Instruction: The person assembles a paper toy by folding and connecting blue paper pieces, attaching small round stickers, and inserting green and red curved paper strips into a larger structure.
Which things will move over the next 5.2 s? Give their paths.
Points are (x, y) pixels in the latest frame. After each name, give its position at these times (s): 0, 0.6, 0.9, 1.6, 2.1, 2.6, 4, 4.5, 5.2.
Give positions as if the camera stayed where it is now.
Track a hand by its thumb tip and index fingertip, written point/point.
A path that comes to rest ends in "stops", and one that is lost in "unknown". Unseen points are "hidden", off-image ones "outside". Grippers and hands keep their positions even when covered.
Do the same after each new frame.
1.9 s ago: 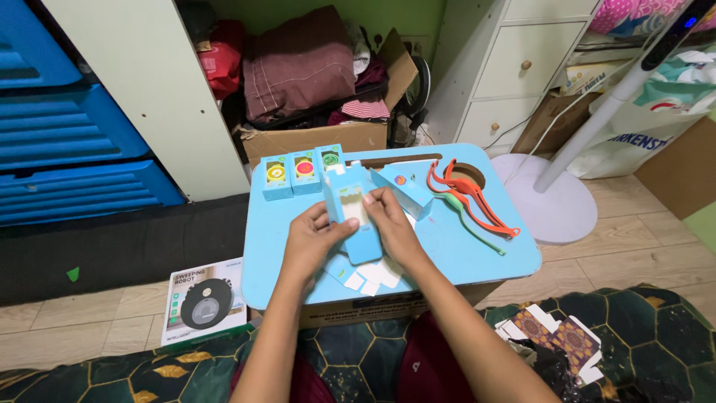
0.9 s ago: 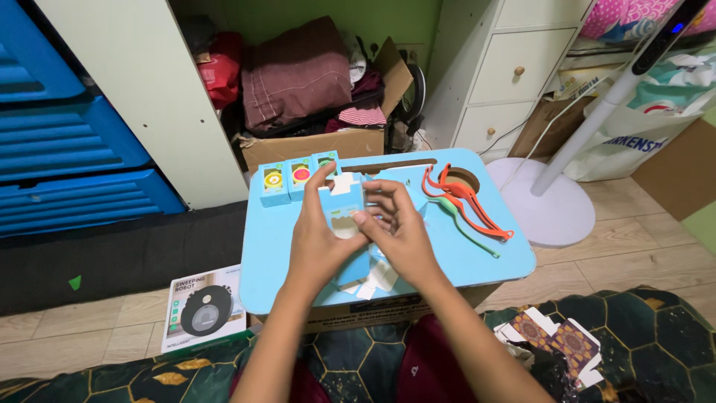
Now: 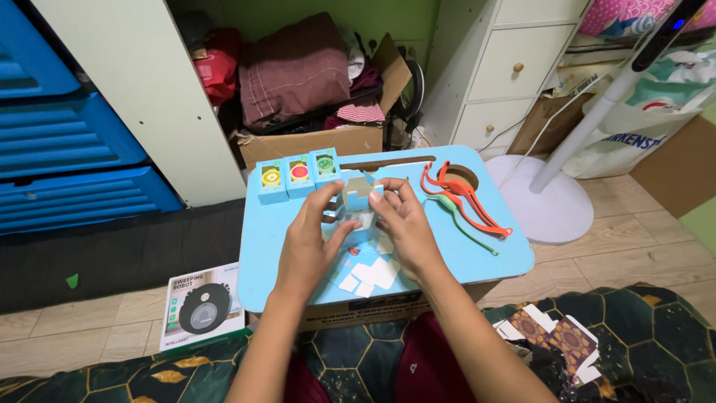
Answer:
light blue paper box with window: (359, 209) (361, 212) (360, 213) (359, 214) (362, 211) (361, 207) (367, 218) (358, 224) (359, 205)
left hand: (360, 222)/(339, 181) (360, 226)/(352, 195) (361, 228)/(354, 198) (360, 227)/(354, 198) (361, 226)/(356, 202) (359, 216)/(348, 185) (364, 218)/(356, 190) (356, 210)/(353, 194) (379, 232)/(340, 166)
right hand: (376, 198)/(376, 188) (373, 195)/(385, 184) (370, 190)/(382, 183) (377, 188)/(377, 185) (372, 194)/(384, 177) (375, 186)/(391, 171) (380, 197)/(378, 185) (376, 209)/(374, 159) (369, 202)/(370, 174)

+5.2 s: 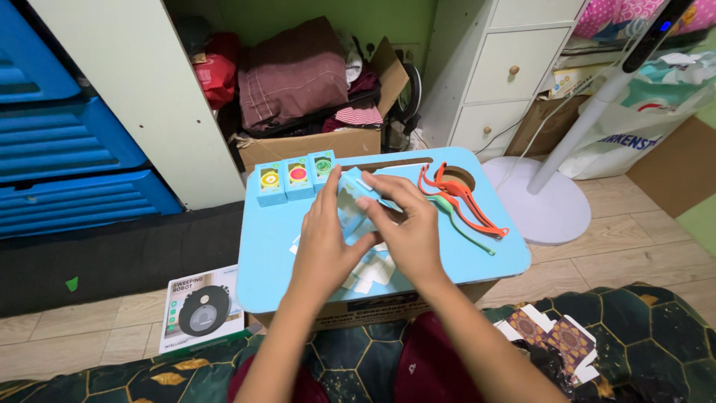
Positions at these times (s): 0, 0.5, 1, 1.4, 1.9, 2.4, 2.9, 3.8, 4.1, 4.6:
light blue paper box with window: (355, 206) (351, 211) (352, 221) (354, 221) (355, 222) (353, 215) (348, 205) (355, 205) stops
left hand: (375, 233)/(335, 167) (365, 233)/(354, 188) (361, 241)/(361, 194) (354, 243)/(360, 196) (350, 240)/(357, 200) (356, 237)/(353, 189) (349, 230)/(340, 175) (369, 224)/(351, 176) stops
right hand: (364, 202)/(365, 175) (354, 221)/(355, 205) (363, 227)/(368, 215) (366, 224)/(373, 210) (368, 224)/(374, 208) (362, 213)/(369, 208) (350, 237)/(354, 207) (360, 208)/(370, 202) (362, 206)/(372, 196) (363, 213)/(367, 192)

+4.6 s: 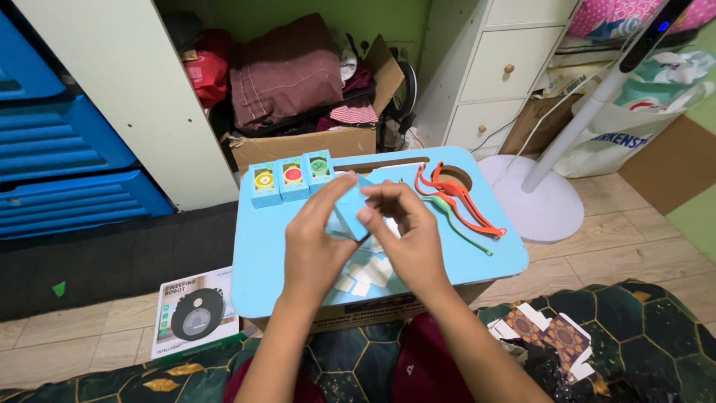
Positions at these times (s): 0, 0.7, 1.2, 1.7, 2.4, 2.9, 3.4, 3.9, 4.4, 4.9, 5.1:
light blue paper box with window: (352, 207) (352, 193) (372, 212) (391, 225) (375, 207) hidden hidden hidden hidden hidden hidden
flat blue box blank with white flaps: (358, 261) (358, 261) (358, 261) (358, 261) (335, 255) (332, 261) (330, 263) stops
left hand: (362, 227)/(352, 175) (344, 219)/(331, 196) (366, 243)/(353, 215) (332, 232)/(319, 212) (342, 255)/(325, 221) (340, 257)/(324, 221) (340, 261)/(325, 220) (339, 263)/(324, 218) (338, 260)/(319, 215) stops
right hand: (359, 213)/(363, 192) (367, 217)/(372, 224) (387, 211)/(389, 210) (403, 212)/(415, 205) (365, 212)/(361, 204) (344, 252)/(369, 221) (348, 260)/(362, 221) (352, 260)/(362, 217) (350, 260)/(361, 221) (355, 257)/(355, 209) (358, 256)/(360, 212)

